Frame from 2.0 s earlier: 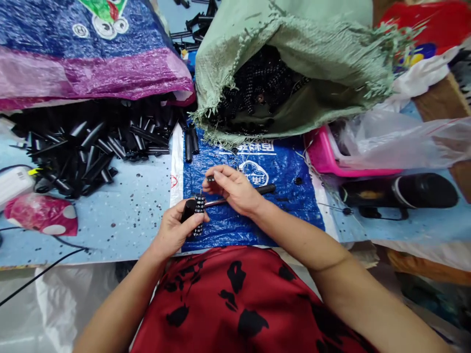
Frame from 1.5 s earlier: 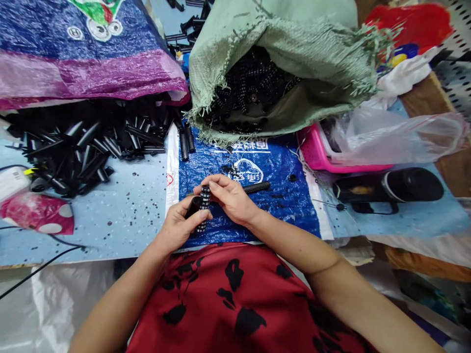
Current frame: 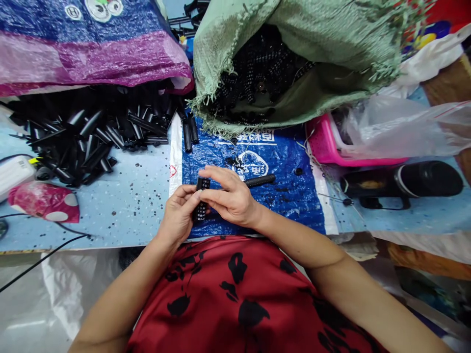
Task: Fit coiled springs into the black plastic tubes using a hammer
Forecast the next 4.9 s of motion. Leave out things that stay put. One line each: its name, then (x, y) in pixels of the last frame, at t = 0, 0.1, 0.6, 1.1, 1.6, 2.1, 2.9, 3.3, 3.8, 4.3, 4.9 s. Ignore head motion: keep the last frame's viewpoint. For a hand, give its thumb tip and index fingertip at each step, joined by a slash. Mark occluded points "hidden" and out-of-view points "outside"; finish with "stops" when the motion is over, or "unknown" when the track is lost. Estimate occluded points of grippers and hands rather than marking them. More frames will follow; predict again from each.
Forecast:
small hammer with black grip: (239, 186) (239, 186) (237, 186) (240, 184) (231, 203) (242, 186) (245, 181) stops
black plastic tube: (199, 199) (198, 201) (187, 184) (193, 186) (196, 184) hidden hidden hidden hidden hidden hidden
black coiled spring: (202, 200) (202, 202) (193, 185) (195, 189) (198, 186) hidden hidden hidden hidden hidden hidden
black plastic tube: (194, 130) (194, 130) (194, 130) (194, 130) (194, 130) (194, 130) (189, 142) (174, 134) (206, 170) (199, 178) (208, 190)
black coiled spring: hidden hidden hidden hidden hidden hidden (256, 98) (275, 112) (242, 171) (213, 187) (214, 195)
left hand: (204, 193)/(196, 190) (203, 192)/(196, 190) (194, 179)/(184, 176) (201, 188)/(196, 185) (205, 193)/(192, 187) (171, 205)/(169, 194) (190, 149)/(181, 153) (179, 147)/(174, 141) (216, 167)/(213, 170) (215, 178)/(208, 179) (212, 181)/(211, 183)
right hand: (204, 200)/(195, 197) (209, 203)/(203, 203) (248, 201)/(244, 180) (237, 184)/(232, 182) (222, 203)/(216, 196) (224, 192)/(227, 188) (251, 98)/(253, 91) (291, 89)/(282, 99) (244, 142)/(224, 154) (213, 216)/(219, 156) (209, 221)/(217, 168)

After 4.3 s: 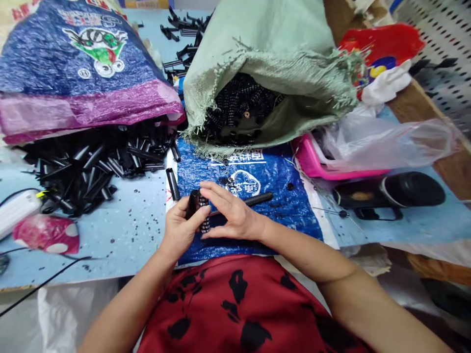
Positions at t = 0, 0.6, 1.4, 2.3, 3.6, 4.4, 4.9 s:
small hammer with black grip: (237, 205) (237, 205) (216, 218) (236, 210) stops
black plastic tube: (193, 205) (201, 216) (181, 218) hidden hidden hidden hidden
black plastic tube: (173, 184) (173, 184) (173, 184) (168, 181) (184, 204) (196, 206) (203, 212)
black coiled spring: hidden hidden hidden hidden (237, 176) (208, 205) (208, 215)
left hand: (207, 205)/(201, 205) (204, 209)/(205, 209) (191, 221)/(181, 219) (176, 182)/(167, 187) (190, 193)/(187, 192) (201, 197)/(204, 204) (205, 202)/(209, 200)
right hand: (206, 242)/(206, 187) (204, 247)/(206, 198) (211, 223)/(205, 218) (226, 138)/(221, 137) (238, 151)/(227, 166) (208, 233)/(211, 185) (206, 240)/(206, 195)

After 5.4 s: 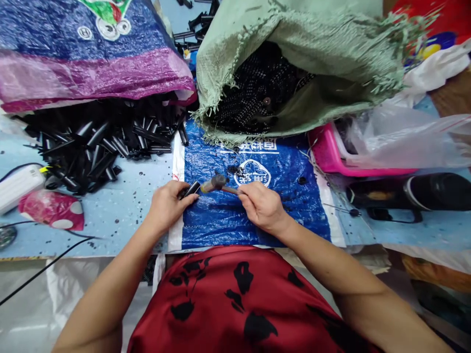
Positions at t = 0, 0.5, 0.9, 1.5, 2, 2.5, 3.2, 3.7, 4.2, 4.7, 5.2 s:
small hammer with black grip: (243, 194) (218, 211) (239, 196) (244, 193) (244, 193) (244, 193) (244, 193) (244, 193) (241, 200) (225, 206) (243, 199)
black plastic tube: (183, 134) (183, 134) (183, 134) (181, 129) (193, 158) (182, 191) (199, 191) (212, 196) (186, 189) (192, 192) (140, 251)
black coiled spring: hidden hidden hidden hidden (243, 164) (234, 186) (212, 195) (215, 203) (188, 192) (195, 194) (143, 254)
left hand: (196, 196)/(192, 191) (199, 197)/(188, 192) (153, 235)/(155, 227) (186, 147)/(182, 152) (187, 161)/(182, 167) (179, 172)/(180, 180) (219, 195)/(211, 194) (213, 189)/(213, 186) (196, 192)/(192, 187) (197, 201)/(185, 198) (152, 244)/(148, 234)
right hand: (239, 199)/(233, 195) (211, 219)/(210, 213) (225, 204)/(226, 198) (251, 113)/(246, 117) (246, 151)/(237, 155) (232, 162)/(219, 175) (211, 225)/(217, 165) (212, 224)/(220, 181) (229, 203)/(227, 196) (219, 209)/(213, 201) (233, 201)/(231, 197)

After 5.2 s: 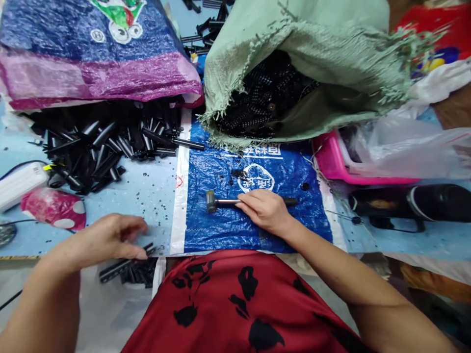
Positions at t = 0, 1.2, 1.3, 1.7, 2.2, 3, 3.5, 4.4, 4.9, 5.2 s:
small hammer with black grip: (249, 202) (254, 197) (254, 197) (254, 197) (254, 197) (241, 189) (221, 215) (238, 199) stops
black plastic tube: hidden (195, 183) (202, 189) (216, 187) (217, 194) (193, 193) (194, 190) hidden hidden hidden
black coiled spring: hidden (253, 173) (253, 180) (228, 179) (221, 198) (195, 195) (197, 191) hidden hidden hidden
left hand: (156, 244)/(152, 234) (202, 170)/(202, 172) (209, 176)/(209, 179) (236, 190)/(229, 189) (217, 184)/(218, 186) (199, 198)/(193, 194) (194, 198)/(185, 196) (169, 149)/(169, 150) (187, 187)/(185, 192) (186, 176)/(183, 172)
right hand: (238, 204)/(236, 199) (259, 145)/(241, 162) (257, 150)/(237, 163) (232, 189)/(226, 157) (217, 223)/(231, 180) (241, 196)/(234, 192) (218, 217)/(216, 212) (238, 128)/(236, 123) (245, 158)/(233, 173) (243, 164)/(226, 175)

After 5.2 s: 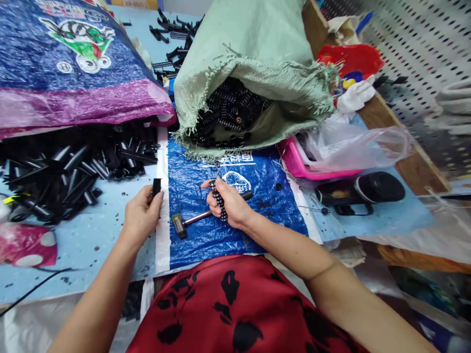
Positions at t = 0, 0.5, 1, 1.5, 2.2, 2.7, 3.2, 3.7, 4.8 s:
small hammer with black grip: (213, 211) (213, 211) (213, 211) (214, 212) (198, 227) (210, 210) (214, 203) stops
black plastic tube: (155, 191) (180, 208) (190, 209) (170, 202) (175, 207) hidden hidden hidden hidden
black coiled spring: (219, 200) (192, 210) (194, 214) (174, 204) (177, 209) hidden hidden hidden hidden
black plastic tube: hidden hidden hidden hidden hidden hidden (151, 162) (154, 175) (184, 205)
black coiled spring: hidden hidden hidden hidden hidden hidden hidden (223, 181) (199, 212)
left hand: (166, 193)/(163, 188) (200, 208)/(195, 207) (191, 205)/(194, 202) (180, 205)/(177, 202) (182, 214)/(170, 210) (147, 198)/(149, 190) (148, 169)/(146, 173) (147, 177)/(150, 176) (181, 198)/(193, 208)
right hand: (214, 176)/(203, 187) (194, 236)/(197, 177) (193, 236)/(194, 198) (207, 221)/(203, 206) (200, 228)/(197, 222) (203, 213)/(205, 201) (213, 131)/(205, 129) (220, 164)/(210, 173) (197, 238)/(197, 188)

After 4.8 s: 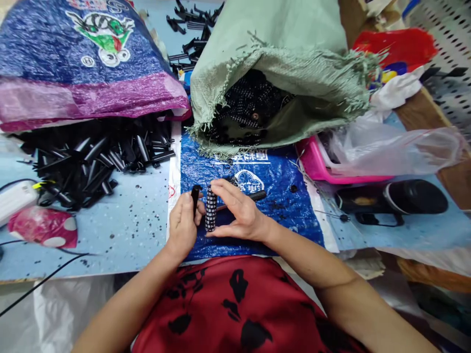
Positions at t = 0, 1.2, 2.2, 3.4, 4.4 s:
small hammer with black grip: (232, 204) (219, 205) (236, 201) stops
black plastic tube: (196, 202) (180, 203) hidden hidden hidden
black coiled spring: (210, 210) (182, 207) hidden hidden hidden
black plastic tube: hidden hidden (164, 155) (199, 194) (203, 206)
black coiled spring: hidden hidden hidden (219, 192) (207, 209)
left hand: (193, 195)/(204, 205) (190, 208)/(180, 206) (164, 161)/(163, 164) (214, 197)/(205, 194) (202, 199)/(201, 199)
right hand: (207, 235)/(211, 186) (221, 210)/(214, 205) (245, 125)/(241, 124) (224, 169)/(207, 176) (205, 239)/(207, 188)

